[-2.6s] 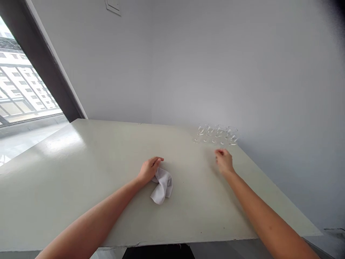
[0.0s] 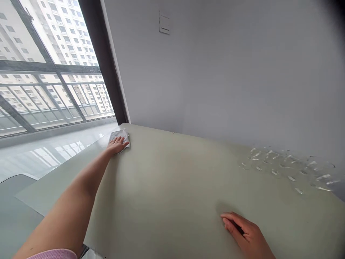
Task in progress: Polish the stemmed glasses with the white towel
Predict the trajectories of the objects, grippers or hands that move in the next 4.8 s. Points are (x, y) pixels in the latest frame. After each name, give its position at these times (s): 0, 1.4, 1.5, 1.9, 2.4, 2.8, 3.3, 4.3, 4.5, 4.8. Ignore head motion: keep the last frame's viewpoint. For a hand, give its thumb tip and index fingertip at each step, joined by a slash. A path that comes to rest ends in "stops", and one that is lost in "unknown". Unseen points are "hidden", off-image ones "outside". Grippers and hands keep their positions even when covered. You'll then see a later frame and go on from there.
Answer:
white towel: (120, 139) (162, 242) (136, 212) (55, 188) (176, 239) (183, 206) (221, 154) (321, 240) outside outside
left hand: (129, 142)/(124, 137) outside/(173, 234) (138, 232)/(147, 203) (76, 188)/(72, 178) (177, 224)/(177, 201) (166, 185)/(167, 174) (164, 187)/(166, 180) (167, 190)/(168, 186) stops
right hand: (225, 220)/(221, 221) (229, 218)/(225, 213) (230, 218)/(225, 213) (240, 217)/(233, 211) (205, 254)/(198, 242) (177, 219)/(182, 192) (214, 146)/(222, 147) (304, 238)/(296, 215) outside outside

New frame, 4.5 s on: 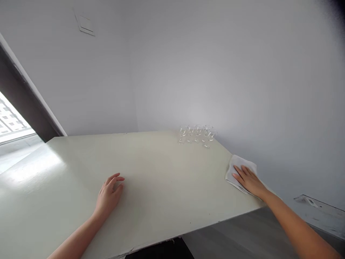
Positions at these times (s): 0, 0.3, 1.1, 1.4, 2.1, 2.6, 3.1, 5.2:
white towel: (241, 173) (242, 188) (181, 186) (182, 183) stops
clear stemmed glass: (182, 135) (182, 135) (182, 135) (182, 135) (142, 145) (93, 152) (84, 148) (84, 150)
clear stemmed glass: (190, 133) (190, 133) (190, 133) (190, 133) (190, 133) (190, 133) (190, 133) (69, 160)
left hand: (122, 183)/(124, 180) (121, 183)/(124, 181) (121, 183)/(124, 182) (122, 184)/(125, 182) (142, 152)/(141, 148) (101, 148)/(99, 150) (93, 152)/(90, 153) (81, 162)/(78, 163)
right hand: (232, 175)/(234, 167) (233, 193)/(232, 179) (178, 200)/(176, 187) (183, 143)/(184, 140) (140, 154)/(138, 146) (170, 159)/(168, 157) (187, 141)/(188, 137) (206, 148)/(208, 147)

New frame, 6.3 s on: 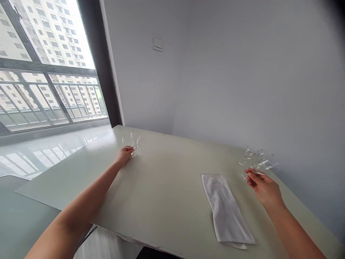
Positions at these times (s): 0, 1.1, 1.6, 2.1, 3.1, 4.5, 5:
clear stemmed glass: (256, 170) (153, 164) (122, 155) (124, 150) stops
clear stemmed glass: (249, 156) (249, 156) (249, 156) (249, 156) (218, 156) (115, 161) (113, 162)
left hand: (135, 150)/(133, 149) (159, 171)/(159, 170) (129, 155)/(128, 157) (129, 159)/(127, 154) (122, 163)/(118, 158) (123, 164)/(122, 164) (118, 170)/(117, 160)
right hand: (248, 173)/(249, 171) (176, 181)/(171, 167) (209, 191)/(210, 180) (238, 197)/(234, 189) (211, 160)/(212, 157) (256, 174)/(256, 173) (251, 161)/(260, 159)

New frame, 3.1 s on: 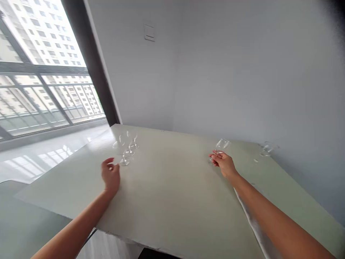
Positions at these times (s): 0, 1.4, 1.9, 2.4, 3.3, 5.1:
white towel: (256, 224) (256, 224) (256, 224) (256, 224) (256, 224) (257, 217)
clear stemmed glass: (219, 151) (111, 163) stops
clear stemmed glass: (265, 151) (265, 151) (267, 151) (255, 150) (153, 189) (100, 177)
left hand: (118, 164)/(113, 159) (119, 165)/(118, 165) (115, 171)/(113, 161) (112, 173)/(110, 164) (159, 198)/(162, 193) (106, 183)/(98, 176)
right hand: (211, 155)/(213, 152) (260, 168)/(260, 166) (255, 154)/(264, 152) (243, 150)/(246, 150) (153, 203)/(152, 176) (253, 224)/(249, 206)

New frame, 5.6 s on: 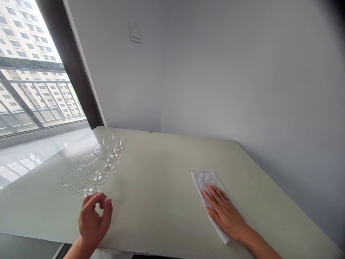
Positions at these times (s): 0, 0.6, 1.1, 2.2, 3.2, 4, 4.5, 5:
white towel: (215, 200) (156, 171) (180, 143) (216, 160) (277, 229) (218, 176) (191, 179) (191, 179)
clear stemmed glass: (119, 142) (119, 142) (119, 142) (119, 142) (119, 142) (119, 142) (119, 142) (135, 149)
left hand: (110, 199)/(106, 196) (148, 207)/(153, 195) (146, 199)/(148, 186) (149, 200)/(153, 188) (148, 199)/(150, 187) (142, 182)/(144, 174) unknown
right hand: (208, 210)/(203, 191) (150, 185)/(147, 171) (174, 146)/(177, 141) (206, 162)/(210, 156) (258, 229)/(258, 210) (209, 179)/(209, 170) (184, 184)/(180, 175) (185, 182)/(181, 172)

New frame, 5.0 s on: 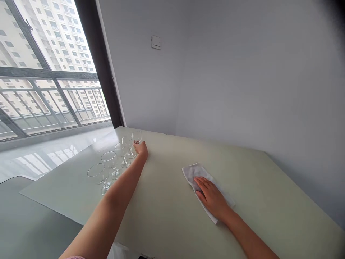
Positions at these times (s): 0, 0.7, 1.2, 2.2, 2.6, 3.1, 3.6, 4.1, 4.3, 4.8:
white towel: (205, 189) (214, 186) (205, 184) (188, 180) (186, 185) (190, 180) (197, 186) (194, 183) (202, 188) (192, 182)
clear stemmed glass: (150, 149) (174, 164) (177, 166) (176, 164) (182, 170) (182, 170) (184, 182) (184, 173) (188, 184) (184, 171)
right hand: (198, 191)/(193, 179) (220, 176)/(216, 178) unknown

